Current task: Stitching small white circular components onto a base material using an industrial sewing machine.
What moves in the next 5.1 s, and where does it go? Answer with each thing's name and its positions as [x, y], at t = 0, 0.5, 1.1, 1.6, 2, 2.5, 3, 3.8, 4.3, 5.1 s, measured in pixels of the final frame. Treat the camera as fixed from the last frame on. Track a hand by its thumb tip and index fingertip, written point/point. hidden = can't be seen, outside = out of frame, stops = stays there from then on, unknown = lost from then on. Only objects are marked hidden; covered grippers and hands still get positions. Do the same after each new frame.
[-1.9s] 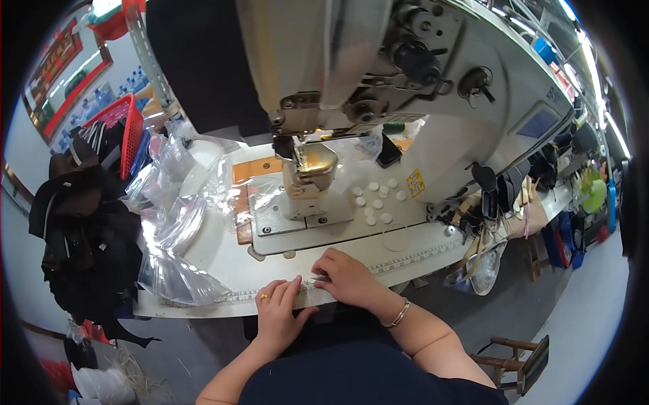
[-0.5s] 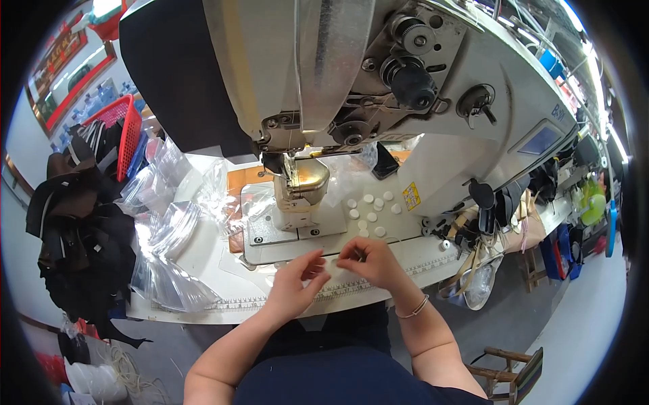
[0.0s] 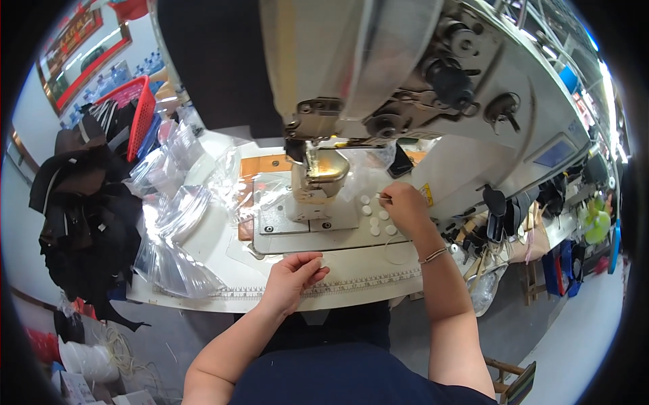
small white disc: [322, 261] [300, 274] [247, 295] [250, 296] [250, 297] [260, 291] [311, 282] hidden hidden [283, 280]
small white disc: [382, 196] [322, 263] [252, 292] [254, 291] [254, 293] [317, 248] hidden hidden hidden hidden
clear plastic piece: [243, 257] [243, 257] [243, 257] [243, 257] [243, 257] [243, 257] [243, 257] [287, 270] [271, 279] [288, 289]
metal thread snips: hidden hidden [272, 315] [273, 315] [272, 316] hidden hidden [339, 268] [310, 279] [312, 275]
left hand: [316, 260]/[319, 257] [294, 274]/[294, 265] [244, 297]/[242, 289] [245, 299]/[243, 289] [248, 304]/[244, 291] [259, 297]/[254, 286] [307, 286]/[305, 273] [265, 260]/[238, 235] [257, 276]/[222, 244] [278, 287]/[280, 281]
right hand: [386, 198]/[388, 198] [342, 271]/[331, 263] [271, 301]/[259, 292] [273, 299]/[260, 292] [272, 301]/[261, 295] [330, 259]/[325, 254] [375, 238]/[375, 233] [325, 268]/[328, 263] [296, 290]/[300, 286] [288, 281]/[290, 281]

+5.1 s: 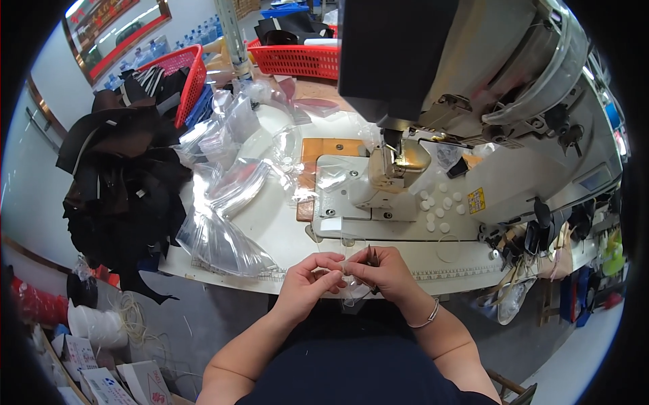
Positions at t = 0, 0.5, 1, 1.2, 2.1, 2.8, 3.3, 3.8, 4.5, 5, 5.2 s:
small white disc: [343, 266] [341, 270] [338, 272] [339, 273] [334, 276] [333, 279] [338, 282] [351, 249] [373, 191] hidden hidden
clear plastic piece: [351, 275] [345, 280] [346, 282] [346, 283] [338, 279] [339, 281] [343, 282] [367, 258] [394, 193] [391, 177] [396, 172]
metal thread snips: [372, 263] [371, 266] [367, 268] [367, 270] [366, 271] [366, 267] [372, 268] [432, 251] [425, 218] [426, 183] [434, 187]
left hand: [337, 272]/[339, 267] [337, 273]/[337, 270] [332, 274]/[332, 271] [333, 275]/[332, 273] [332, 277]/[326, 276] [329, 279]/[317, 268] [335, 283]/[329, 271] [346, 245]/[345, 240] [362, 188]/[361, 188] [371, 154]/[374, 159] [373, 152]/[375, 158]
right hand: [348, 267]/[348, 268] [349, 269]/[344, 269] [349, 269]/[344, 271] [353, 268]/[344, 271] [344, 281]/[341, 269] [348, 282]/[342, 263] [349, 284]/[349, 263] [396, 246]/[414, 226] [421, 192]/[421, 179] [432, 173]/[426, 159] [436, 174]/[433, 161]

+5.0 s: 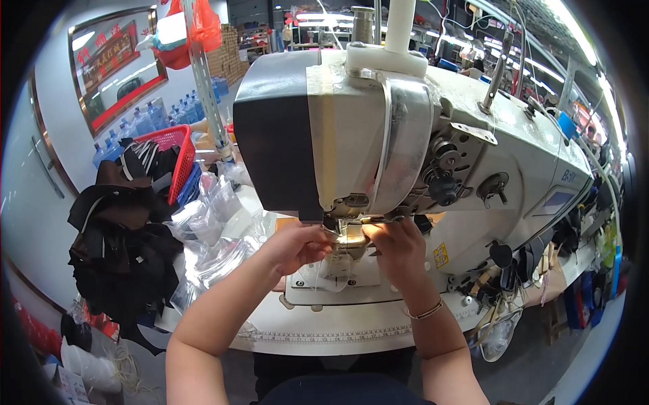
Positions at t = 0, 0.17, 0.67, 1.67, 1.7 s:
right hand: [382, 243]/[373, 232] [385, 243]/[380, 233] [386, 244]/[381, 237] [381, 221]/[376, 210] [379, 219]/[375, 208]

